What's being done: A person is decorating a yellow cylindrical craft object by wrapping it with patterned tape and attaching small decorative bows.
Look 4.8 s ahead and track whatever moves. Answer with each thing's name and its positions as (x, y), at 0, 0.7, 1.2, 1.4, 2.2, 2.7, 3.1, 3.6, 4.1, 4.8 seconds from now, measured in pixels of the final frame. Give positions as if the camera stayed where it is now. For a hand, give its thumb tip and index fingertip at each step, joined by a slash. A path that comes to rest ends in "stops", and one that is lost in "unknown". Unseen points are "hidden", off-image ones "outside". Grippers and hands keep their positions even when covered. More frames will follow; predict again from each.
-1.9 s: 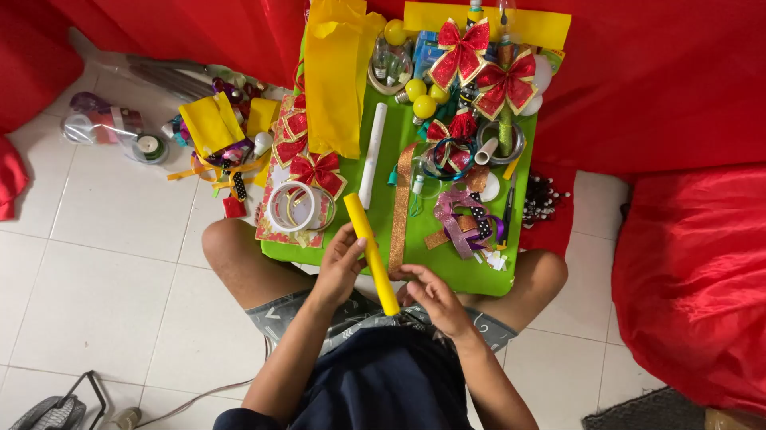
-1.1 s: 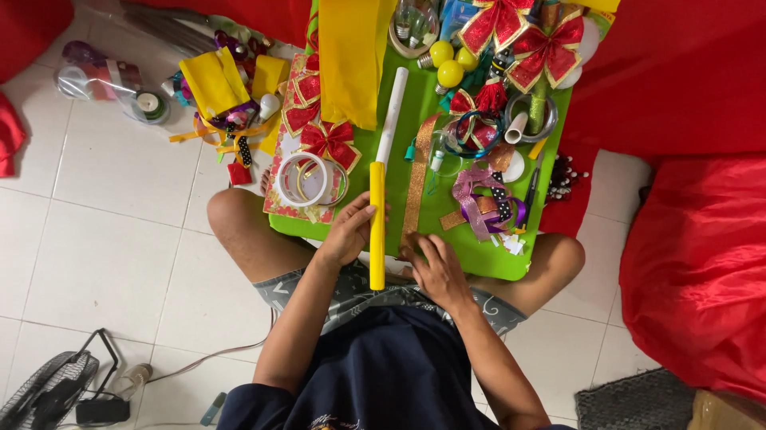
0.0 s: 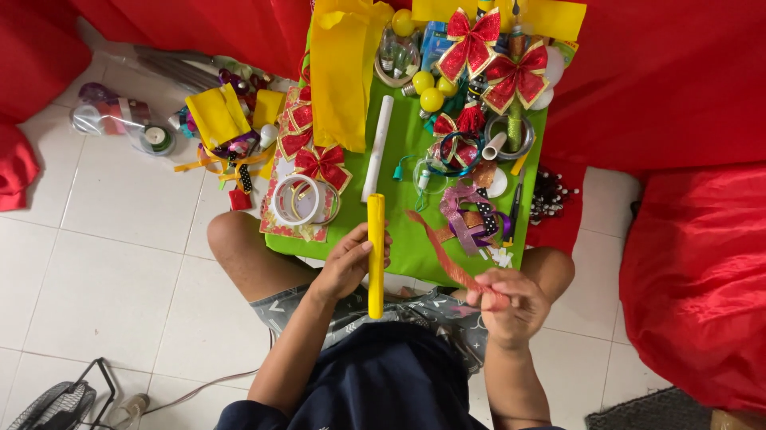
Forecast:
yellow tube: (376, 256) (390, 244) (428, 263) (429, 264) (405, 280) (390, 283) (391, 286) (401, 294) stops
copper glitter ribbon: (452, 269) (421, 305) (473, 285) (468, 286) (417, 315) (425, 304) (423, 291) (424, 271) (418, 261) (420, 261)
left hand: (368, 245)/(382, 224) (391, 265)/(382, 259) (424, 291)/(419, 288) (418, 284)/(420, 287) (408, 254)/(423, 238) (396, 250)/(407, 237) (399, 255)/(410, 240) (407, 261)/(422, 249) stops
right hand: (490, 300)/(496, 288) (451, 303)/(427, 307) (468, 294)/(458, 279) (466, 304)/(452, 279) (416, 313)/(410, 306) (439, 298)/(435, 288) (437, 294)/(440, 288) (432, 277)/(442, 273) (419, 268)/(435, 266) (425, 267)/(439, 267)

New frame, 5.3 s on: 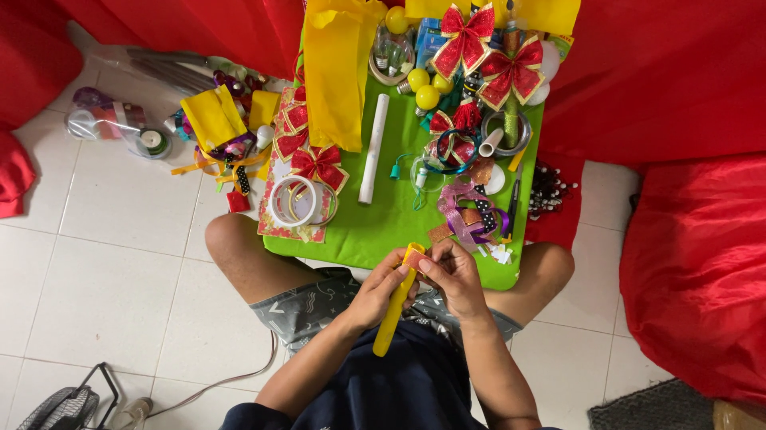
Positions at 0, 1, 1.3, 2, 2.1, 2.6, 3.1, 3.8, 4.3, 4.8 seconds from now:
left hand: (403, 268)/(420, 255) (408, 268)/(420, 257) (409, 268)/(421, 259) (408, 266)/(420, 257) (408, 266)/(420, 257) (405, 263)/(418, 261) (407, 268)/(421, 265) (406, 267)/(421, 269) (403, 267)/(420, 273) (401, 263)/(417, 275)
right hand: (422, 263)/(435, 263) (422, 266)/(436, 268) (421, 265)/(436, 267) (420, 266)/(433, 267) (420, 266)/(433, 267) (418, 266)/(431, 266) (413, 265)/(413, 240) (412, 264)/(404, 253) (411, 273)/(406, 254) (410, 277)/(408, 254)

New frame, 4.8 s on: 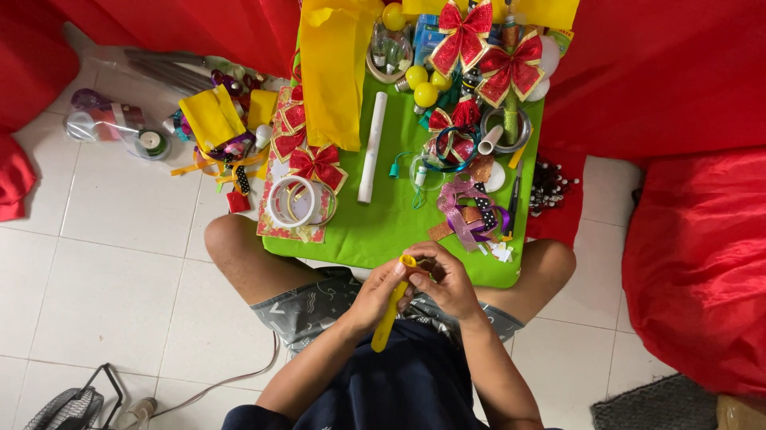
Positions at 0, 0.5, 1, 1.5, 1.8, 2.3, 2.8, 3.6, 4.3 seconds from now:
yellow tube: (393, 303) (378, 295) (379, 280) (379, 280) (381, 276) (388, 274) (386, 276) (393, 279) (398, 278)
copper glitter ribbon: (414, 274) (416, 259) (422, 258) (418, 257) (417, 258) (418, 258) (418, 262) (416, 257) (415, 255)
left hand: (401, 263)/(416, 276) (398, 268)/(402, 255) (394, 261)/(392, 237) (394, 267)/(391, 249) (383, 252)/(396, 244) (394, 260)/(402, 241) (391, 258)/(401, 246) (399, 268)/(404, 249) (402, 269)/(412, 252)
right hand: (410, 278)/(407, 255) (432, 271)/(435, 276) (445, 266)/(443, 269) (442, 269)/(442, 267) (438, 272)/(441, 272) (435, 274)/(436, 272) (438, 281)/(445, 281) (436, 270)/(437, 270) (431, 270)/(432, 270)

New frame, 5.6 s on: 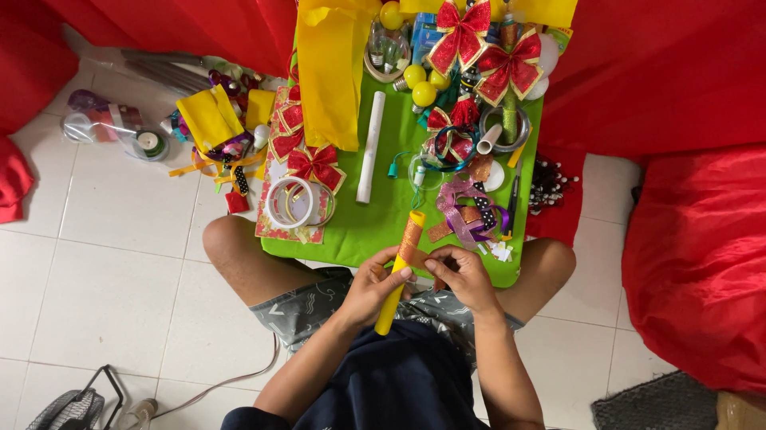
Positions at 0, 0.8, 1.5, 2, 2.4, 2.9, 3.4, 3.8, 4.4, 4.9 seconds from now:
yellow tube: (400, 274) (407, 272) (401, 276) (386, 257) (383, 253) (399, 261) (394, 269) (394, 268) (388, 258) (388, 262)
copper glitter ribbon: (414, 253) (416, 252) (409, 254) (393, 248) (380, 240) (383, 245) (376, 254) (375, 252) (374, 245) (373, 246)
left hand: (407, 273)/(408, 249) (409, 270)/(417, 249) (406, 266)/(414, 258) (381, 249)/(391, 233) (371, 248)/(378, 228) (371, 259)/(371, 228) (369, 264)/(373, 240) (374, 277)/(375, 239) (383, 261)/(377, 235) (381, 260)/(378, 237)
right hand: (428, 266)/(430, 265) (422, 265)/(424, 262) (415, 273)/(418, 269) (417, 263)/(430, 242) (407, 288)/(393, 270) (431, 281)/(416, 275) (428, 283)/(412, 280) (432, 282)/(413, 283) (419, 291)/(407, 274) (419, 286)/(404, 281)

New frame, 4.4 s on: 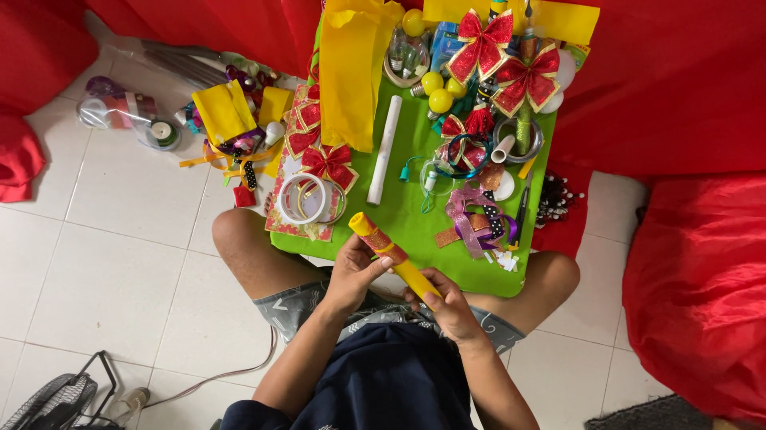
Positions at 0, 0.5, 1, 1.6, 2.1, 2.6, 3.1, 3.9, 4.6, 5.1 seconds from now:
yellow tube: (396, 259) (397, 263) (397, 261) (397, 260) (407, 277) (431, 287) (440, 288) (418, 259) (407, 250) (405, 244)
copper glitter ribbon: (383, 246) (382, 246) (383, 247) (384, 248) (381, 257) (408, 271) (413, 277) (394, 256) (394, 250) (398, 247)
left hand: (392, 262)/(387, 236) (390, 261)/(388, 238) (390, 262)/(389, 239) (392, 261)/(389, 238) (389, 274)/(393, 254) (417, 290)/(418, 269) (423, 295)/(420, 272) (405, 267)/(402, 249) (389, 259)/(384, 239) (388, 254)/(383, 234)
right hand: (426, 295)/(414, 277) (426, 289)/(411, 284) (423, 291)/(413, 284) (420, 294)/(416, 280) (448, 262)/(436, 255) (422, 272)/(425, 262) (431, 268)/(433, 261) (415, 282)/(405, 278) (420, 284)/(413, 287) (439, 286)/(430, 289)

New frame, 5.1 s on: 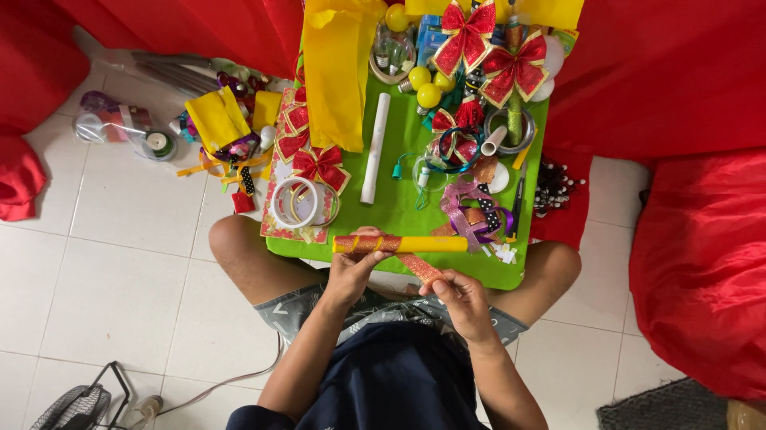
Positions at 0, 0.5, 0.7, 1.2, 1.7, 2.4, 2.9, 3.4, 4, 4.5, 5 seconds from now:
yellow tube: (400, 244) (406, 250) (410, 254) (411, 258) (412, 276) (400, 264) (400, 253) (398, 254) (384, 259) (385, 251) (379, 252)
copper glitter ribbon: (393, 247) (396, 253) (397, 254) (402, 258) (406, 274) (397, 260) (398, 248) (398, 253) (374, 252) stops
left hand: (384, 255)/(377, 235) (389, 260)/(385, 240) (393, 263)/(388, 242) (398, 270)/(395, 251) (393, 285)/(395, 267) (408, 282)/(409, 247) (411, 261)/(404, 237) (407, 266)/(404, 242) (396, 265)/(391, 241) (399, 266)/(390, 233) (404, 268)/(396, 240)
right hand: (435, 284)/(427, 287) (445, 288)/(431, 284) (449, 285)/(436, 279) (456, 291)/(445, 261) (439, 288)/(440, 259) (427, 283)/(426, 254) (426, 267)/(421, 250) (418, 283)/(431, 252) (442, 269)/(441, 245) (429, 281)/(416, 265) (419, 286)/(412, 262)

